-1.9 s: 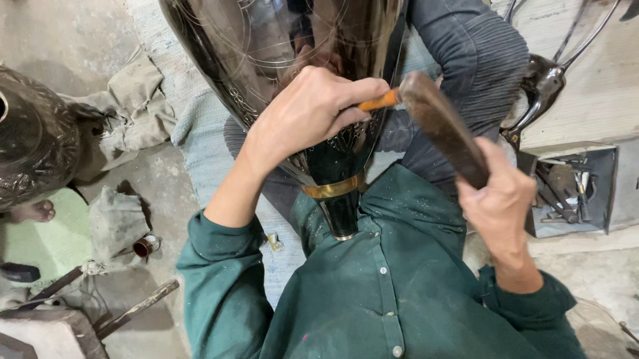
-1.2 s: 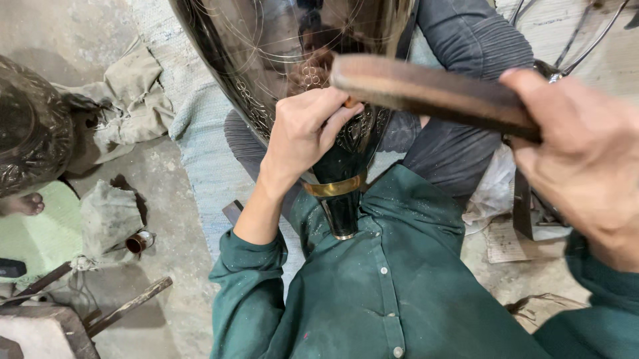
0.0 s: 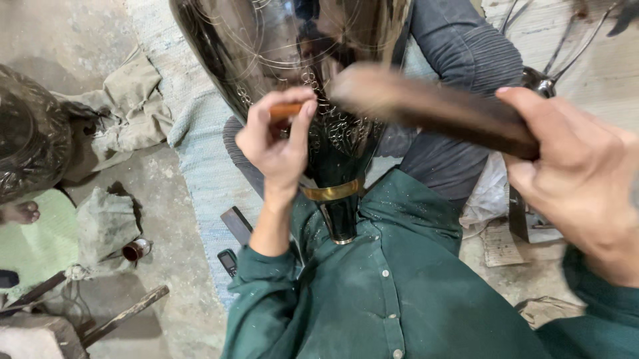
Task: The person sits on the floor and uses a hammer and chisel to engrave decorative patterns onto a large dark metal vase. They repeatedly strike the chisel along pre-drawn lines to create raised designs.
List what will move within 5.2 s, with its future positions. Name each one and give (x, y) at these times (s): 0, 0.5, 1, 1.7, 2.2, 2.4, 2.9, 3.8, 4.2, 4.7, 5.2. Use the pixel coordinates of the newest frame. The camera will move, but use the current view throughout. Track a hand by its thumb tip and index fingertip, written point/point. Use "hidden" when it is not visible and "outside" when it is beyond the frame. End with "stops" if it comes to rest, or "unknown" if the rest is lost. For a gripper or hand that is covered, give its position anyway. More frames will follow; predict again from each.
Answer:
orange-handled chisel: (288, 110) (367, 100) (375, 106) (345, 97) (347, 103) (347, 102) (368, 94) (391, 129) (387, 124) (385, 122) (325, 108)
flat wooden mallet stick: (454, 115) (425, 140) (458, 134) (456, 108) (456, 116) (452, 125) (445, 113) (453, 167) (452, 160) (492, 168) (438, 127)
left hand: (309, 98)/(291, 87) (364, 117)/(386, 83) (368, 118)/(391, 93) (355, 108)/(347, 81) (355, 117)/(355, 91) (353, 117)/(353, 89) (366, 115)/(377, 74) (373, 133)/(406, 121) (371, 137)/(405, 112) (373, 136)/(396, 111) (336, 118)/(325, 98)
right hand: (510, 145)/(509, 103) (436, 171)/(446, 141) (464, 158)/(480, 128) (503, 131)/(500, 96) (504, 137)/(502, 96) (497, 157)/(497, 120) (458, 147)/(474, 119) (435, 174)/(458, 161) (441, 178)/(461, 161) (447, 175)/(470, 153) (454, 154)/(461, 123)

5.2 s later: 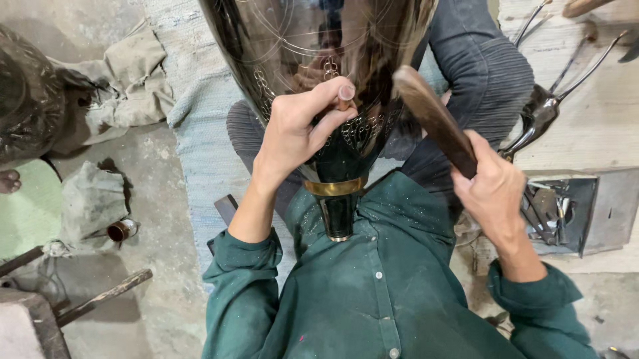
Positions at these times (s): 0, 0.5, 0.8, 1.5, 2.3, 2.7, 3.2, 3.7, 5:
orange-handled chisel: (344, 100) (335, 104) (324, 111) (302, 127) (357, 103) (379, 113) (293, 87) (223, 115) (227, 69)
flat wooden mallet stick: (444, 132) (455, 101) (403, 122) (377, 145) (463, 108) (508, 155) (471, 140) (413, 183) (411, 183)
large dark metal vase with brass band: (321, 60) (321, 60) (321, 60) (321, 60) (321, 60) (321, 60) (321, 60) (321, 60) (332, 44)
left hand: (354, 111)/(347, 90) (343, 113)/(335, 90) (319, 121)/(306, 112) (323, 116)/(306, 111) (354, 119)/(360, 93) (365, 126)/(387, 102) (308, 91)/(302, 67) (233, 113)/(231, 112) (227, 71)/(235, 69)
right hand: (457, 159)/(467, 129) (531, 132)/(516, 87) (533, 115)/(472, 76) (506, 122)/(432, 86) (521, 138)/(517, 106) (477, 151)/(502, 132) (442, 169)/(465, 149) (393, 186)/(415, 155) (447, 19)/(405, 23)

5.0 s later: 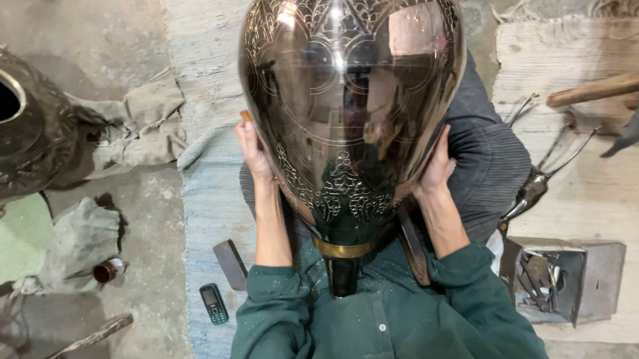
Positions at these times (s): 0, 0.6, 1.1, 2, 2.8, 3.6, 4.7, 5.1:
orange-handled chisel: (246, 118) (245, 137) (244, 157) (305, 174) (315, 174) (296, 177) hidden hidden
flat wooden mallet stick: (412, 244) (412, 244) (412, 236) (457, 212) (433, 155) (425, 171) (312, 185) (339, 187)
left hand: (246, 120)/(252, 118) (265, 121)/(277, 110) (255, 161)/(250, 151) (325, 178)/(300, 154) (328, 181)/(314, 164) (315, 174)/(297, 164) (316, 176)/(300, 173) (320, 180)/(301, 176)
right hand: (451, 114)/(411, 107) (459, 149)/(438, 124) (395, 229)/(418, 199) (438, 229)/(453, 209) (505, 159)/(503, 143) (516, 176)/(513, 152) (430, 157)/(401, 135) (463, 161)/(425, 141)

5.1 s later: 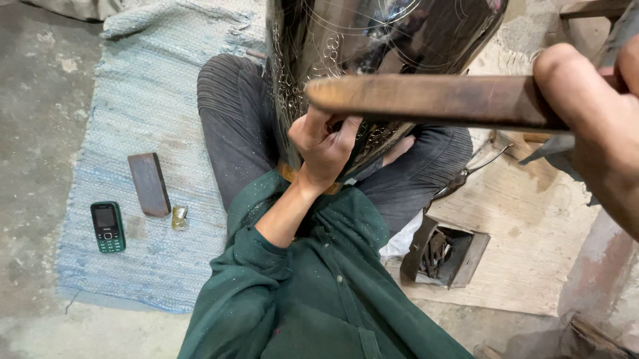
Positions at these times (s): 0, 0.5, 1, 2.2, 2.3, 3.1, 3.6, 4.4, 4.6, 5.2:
orange-handled chisel: hidden (337, 100) hidden (423, 96) (433, 104) (431, 106) (426, 119) (402, 105) (408, 107) (395, 100)
flat wooden mallet stick: (459, 101) (478, 71) (446, 64) (523, 116) (539, 124) (533, 165) (478, 164) (561, 171) (537, 138) (453, 102)
left hand: (359, 108)/(344, 96) (361, 96)/(342, 90) (378, 96)/(371, 90) (413, 115)/(436, 86) (418, 118)/(441, 94) (414, 123)/(444, 102) (410, 126)/(441, 113) (392, 118)/(418, 96) (400, 119)/(426, 100) (368, 101)/(361, 86)
right hand: (562, 114)/(556, 82) (561, 75)/(574, 76) (535, 105)/(556, 61) (549, 154)/(572, 140) (531, 159)/(556, 141) (502, 181)/(526, 180) (470, 184)/(488, 179) (487, 166)/(510, 167) (507, 155)/(538, 139) (546, 122)/(545, 78)

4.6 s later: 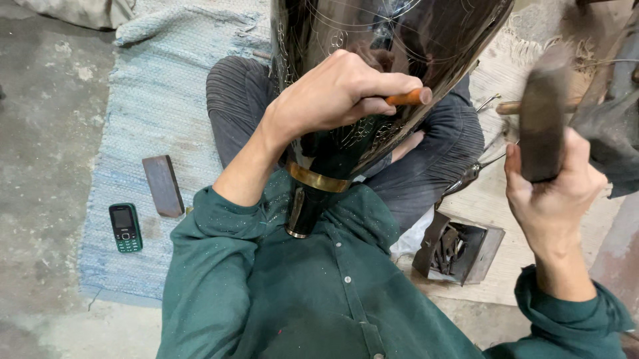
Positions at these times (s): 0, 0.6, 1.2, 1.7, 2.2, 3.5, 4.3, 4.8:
orange-handled chisel: (404, 99) (391, 93) (379, 87) (391, 87) (419, 117) (385, 80) (351, 84) (333, 87)
flat wooden mallet stick: (543, 125) (450, 91) (478, 99) (473, 118) (487, 159) (463, 138) (464, 90) (449, 70)
left hand: (398, 111)/(422, 90) (365, 95)/(357, 80) (382, 98)/(384, 72) (396, 105)/(406, 72) (398, 123)/(434, 110) (382, 98)/(398, 66) (370, 93)/(369, 67) (353, 90)/(339, 83)
right hand: (512, 144)/(544, 126) (549, 107)/(544, 61) (541, 123)/(549, 87) (501, 152)/(510, 125) (472, 168)/(508, 146) (444, 161)/(482, 121) (550, 120)/(547, 69) (543, 83)/(501, 34)

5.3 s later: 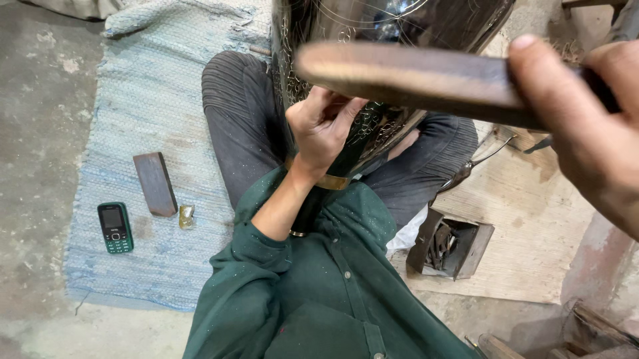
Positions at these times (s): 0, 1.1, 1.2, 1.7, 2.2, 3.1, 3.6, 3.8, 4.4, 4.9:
orange-handled chisel: hidden (355, 74) (356, 89) (351, 102) (366, 103) (393, 103) (371, 93) (373, 87) hidden hidden
flat wooden mallet stick: (444, 84) (521, 119) (504, 106) (470, 87) (487, 106) (498, 126) (488, 120) (496, 106) (476, 104) (442, 117)
left hand: (364, 96)/(352, 87) (379, 82)/(372, 50) (376, 93)/(360, 66) (370, 103)/(350, 90) (390, 99)/(383, 93) (402, 109)/(408, 92) (380, 103)/(384, 79) (380, 97)/(382, 76) (380, 100)/(375, 96) (359, 113)/(351, 102)
right hand: (541, 101)/(515, 52) (539, 154)/(562, 120) (542, 149)/(557, 112) (566, 120)/(561, 76) (573, 130)/(579, 80) (560, 154)/(575, 110) (564, 149)/(572, 113) (549, 151)/(551, 105) (571, 128)/(569, 86) (551, 117)/(509, 81)

